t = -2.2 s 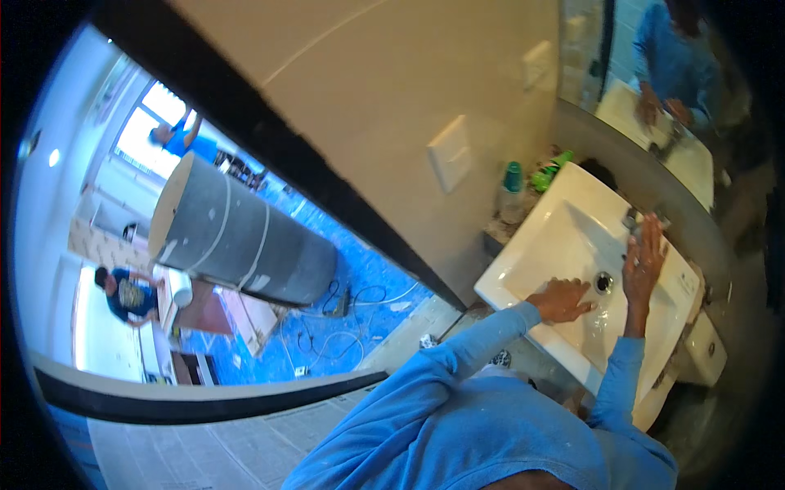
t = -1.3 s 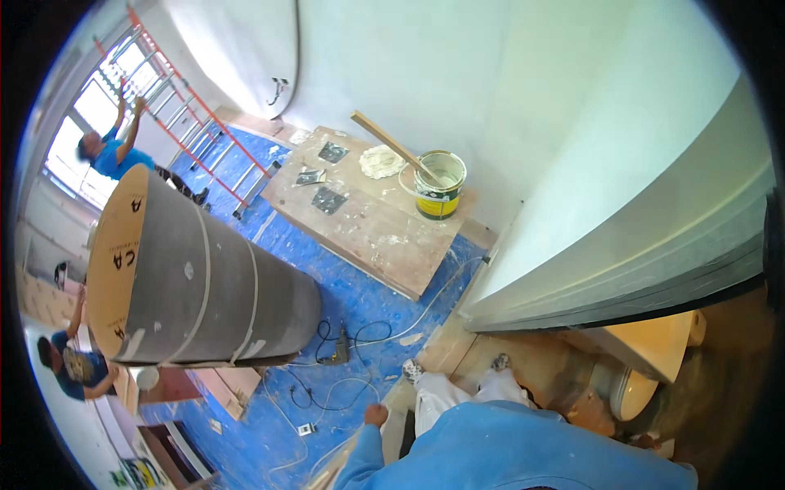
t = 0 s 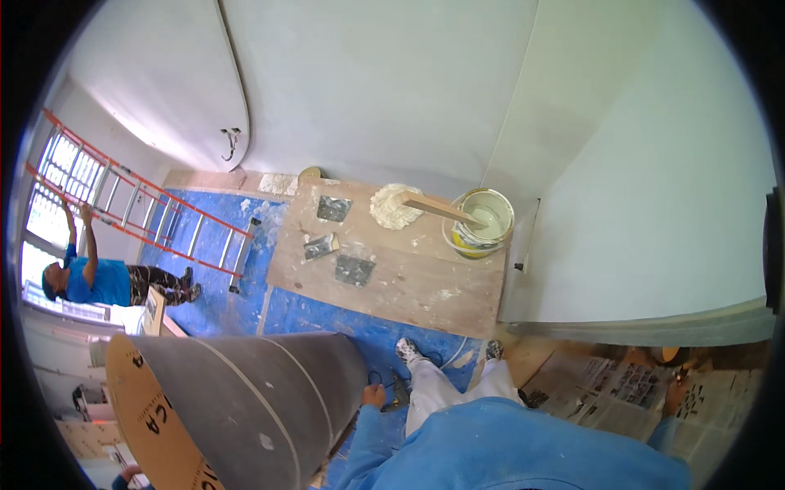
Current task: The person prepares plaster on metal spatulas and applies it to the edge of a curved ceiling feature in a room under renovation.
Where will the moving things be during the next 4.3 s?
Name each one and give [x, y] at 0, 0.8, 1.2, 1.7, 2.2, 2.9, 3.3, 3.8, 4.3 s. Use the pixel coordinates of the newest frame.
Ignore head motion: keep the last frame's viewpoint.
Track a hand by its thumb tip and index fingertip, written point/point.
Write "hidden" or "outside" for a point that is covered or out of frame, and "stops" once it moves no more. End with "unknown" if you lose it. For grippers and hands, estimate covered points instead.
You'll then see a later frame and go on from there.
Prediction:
newspaper-covered door: [638, 398] hidden hidden [714, 393] [669, 385] stops
left hand: [381, 384]/[383, 388] [408, 242]/[412, 250] [416, 243]/[420, 252] [373, 312]/[378, 320] [370, 406]/[376, 413] [379, 403]/[379, 417] [385, 312]/[386, 309] [383, 296]/[393, 289] [394, 306]/[400, 301]
right hand: [672, 374]/[686, 367] [631, 366]/[656, 359] [616, 371]/[634, 355] [475, 360]/[471, 348] [519, 370]/[518, 376] [535, 346]/[528, 355] [510, 391]/[508, 392] [463, 420]/[476, 420] [469, 428]/[466, 430]

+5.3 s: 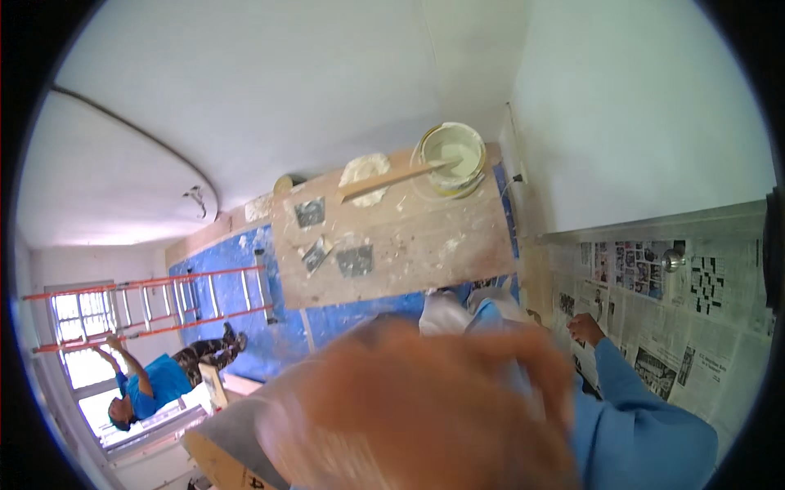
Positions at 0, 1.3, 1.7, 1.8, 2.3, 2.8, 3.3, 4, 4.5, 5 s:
yellow plaster bucket with wooden stirring stick: [451, 159] [451, 159] [451, 159] [451, 159] [451, 159] [451, 159] [451, 159] [420, 160] [297, 185] [272, 219]
wide rectangular metal spatula: [309, 212] [309, 212] [309, 212] [309, 212] [309, 212] [309, 212] [309, 212] [314, 212] [312, 255] [331, 290]
left hand: outside [197, 357]/[194, 336] [268, 298]/[272, 296] [296, 303]/[302, 304] [321, 304]/[322, 306] [367, 322]/[369, 323] [361, 292]/[363, 292] [320, 222]/[304, 222] [317, 267]/[321, 277] [335, 305]/[340, 310]
right hand: [568, 319]/[570, 324] [487, 274]/[488, 277] [415, 268]/[419, 271] [403, 257]/[406, 261] [404, 262]/[406, 268] [480, 288]/[480, 292] [422, 223]/[430, 204] [402, 125]/[419, 135] [258, 190]/[275, 178] [256, 233]/[253, 219]

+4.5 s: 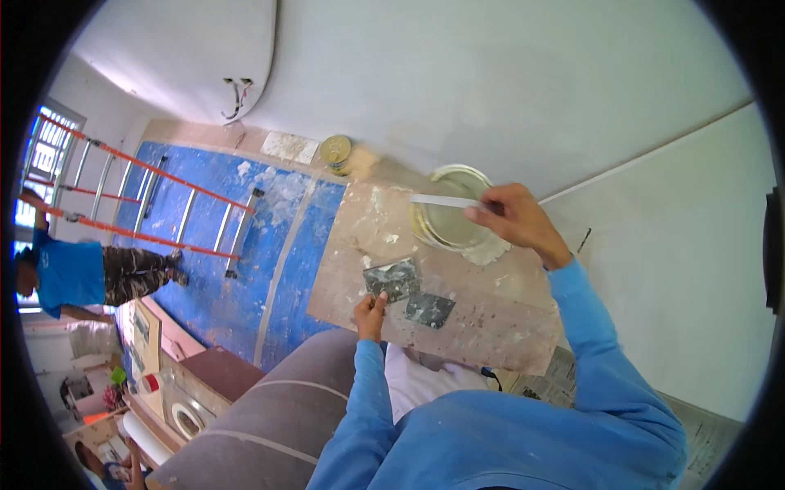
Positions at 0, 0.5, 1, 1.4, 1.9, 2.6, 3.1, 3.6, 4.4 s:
yellow plaster bucket with wooden stirring stick: [455, 211] [362, 205] stops
wide rectangular metal spatula: [391, 281] [388, 327] [362, 325] [363, 334] [392, 365] [416, 406] [415, 407] [432, 437] [448, 404]
wide rectangular metal spatula: [429, 310] [429, 310] [425, 307] [428, 308] [435, 299] [518, 332] [472, 332] [503, 312] [418, 360]
left hand: [384, 293]/[381, 306] [379, 341]/[381, 348] [355, 343]/[358, 349] [359, 350]/[361, 352] [389, 382]/[393, 383] [415, 420]/[418, 420] [415, 419]/[417, 416] [435, 449]/[438, 448] [450, 422]/[454, 425]
right hand: [469, 212]/[497, 216] [384, 240]/[386, 215] [426, 318]/[446, 319] [422, 312]/[443, 318] [445, 300]/[449, 296] [510, 333]/[517, 330] [478, 330]/[474, 322] [505, 329]/[506, 322] [429, 358]/[432, 352]

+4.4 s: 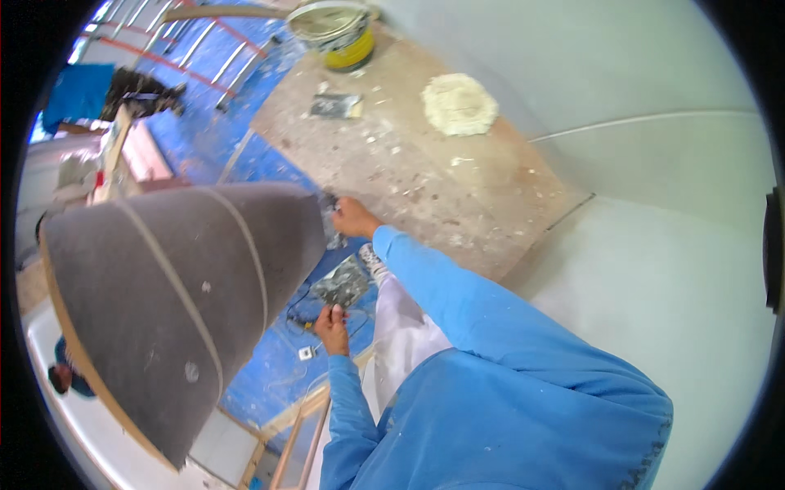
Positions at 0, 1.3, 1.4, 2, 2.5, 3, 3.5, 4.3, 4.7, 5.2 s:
wide rectangular metal spatula: [341, 284] [380, 213] [379, 211] [372, 211] [369, 219] [377, 208] [369, 219] [376, 221] [374, 215] [361, 289]
wide rectangular metal spatula: [330, 219] [390, 237] [388, 236] [370, 219] [362, 209] [378, 224] [376, 205] [371, 198] [371, 178] [357, 187]
left hand: [337, 310]/[342, 316] [381, 246]/[380, 249] [382, 246]/[380, 248] [383, 240]/[379, 236] [386, 241]/[379, 236] [382, 240]/[377, 240] [387, 238]/[379, 240] [390, 236]/[380, 235] [377, 235]/[373, 242] [354, 309]/[351, 305]
right hand: [340, 219]/[347, 216] [397, 237]/[394, 238] [396, 239]/[393, 237] [382, 227]/[382, 220] [371, 217]/[372, 212] [387, 220]/[386, 213] [389, 207]/[390, 197] [385, 206]/[388, 200] [389, 185]/[389, 176] [365, 187]/[369, 180]

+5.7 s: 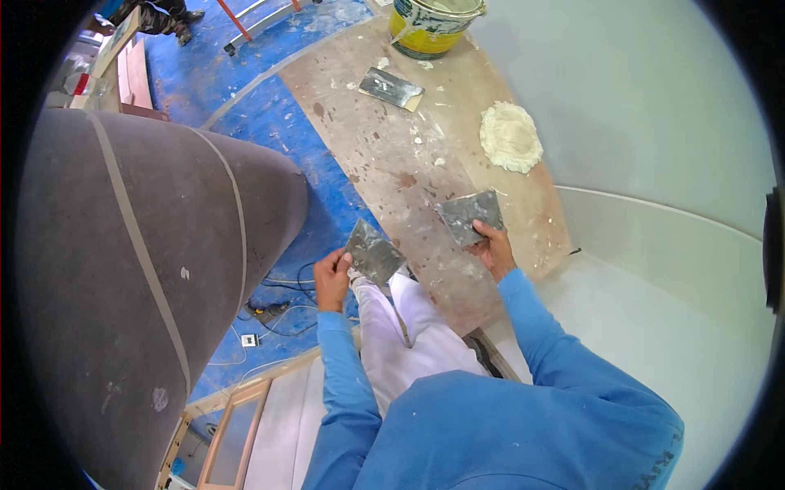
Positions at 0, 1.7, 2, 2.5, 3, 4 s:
wide rectangular metal spatula: [373, 252] [389, 203] [389, 208] [387, 209] [387, 224] [321, 264]
wide rectangular metal spatula: [471, 217] [405, 213] [392, 237] [391, 214] [417, 201] [359, 259]
left hand: [352, 257]/[349, 250] [397, 247]/[357, 236] [398, 244]/[363, 237] [397, 245]/[368, 235] [388, 234]/[372, 227] [308, 275]/[305, 269]
right hand: [475, 222]/[472, 211] [406, 213]/[407, 202] [393, 231]/[395, 223] [396, 213]/[395, 205] [427, 205]/[425, 192] [370, 263]/[343, 249]

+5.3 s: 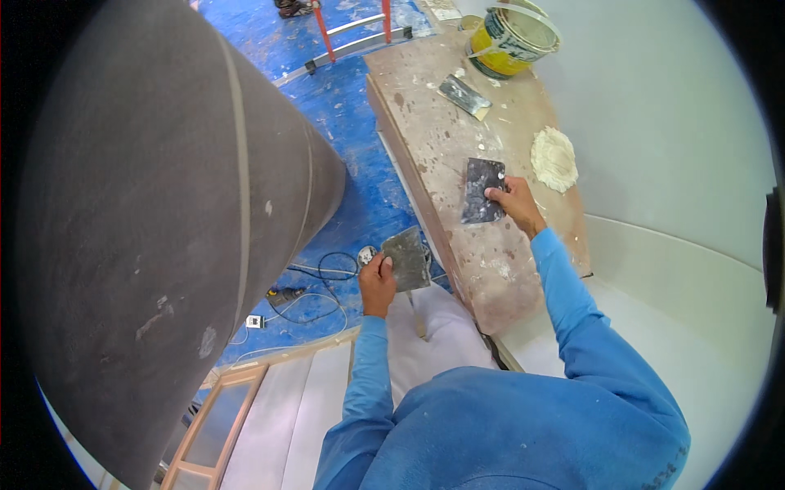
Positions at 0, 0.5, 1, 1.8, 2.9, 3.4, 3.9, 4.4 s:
wide rectangular metal spatula: [406, 260] [454, 219] [449, 222] [447, 229] [385, 286] [451, 211] [443, 215] [437, 234]
wide rectangular metal spatula: [483, 190] [484, 232] [511, 209] [472, 251] [453, 191] [518, 183] [467, 242] [458, 211]
left hand: [391, 259]/[386, 251] [443, 234]/[429, 237] [442, 237]/[438, 247] [440, 252]/[438, 263] [380, 309]/[381, 318] [431, 244]/[439, 227] [435, 255]/[405, 238] [440, 251]/[400, 234]
right hand: [490, 196]/[488, 193] [488, 238]/[483, 231] [510, 217]/[506, 210] [469, 252]/[470, 245] [454, 195]/[458, 195] [520, 186]/[519, 177] [467, 243]/[467, 235] [456, 224]/[460, 213]

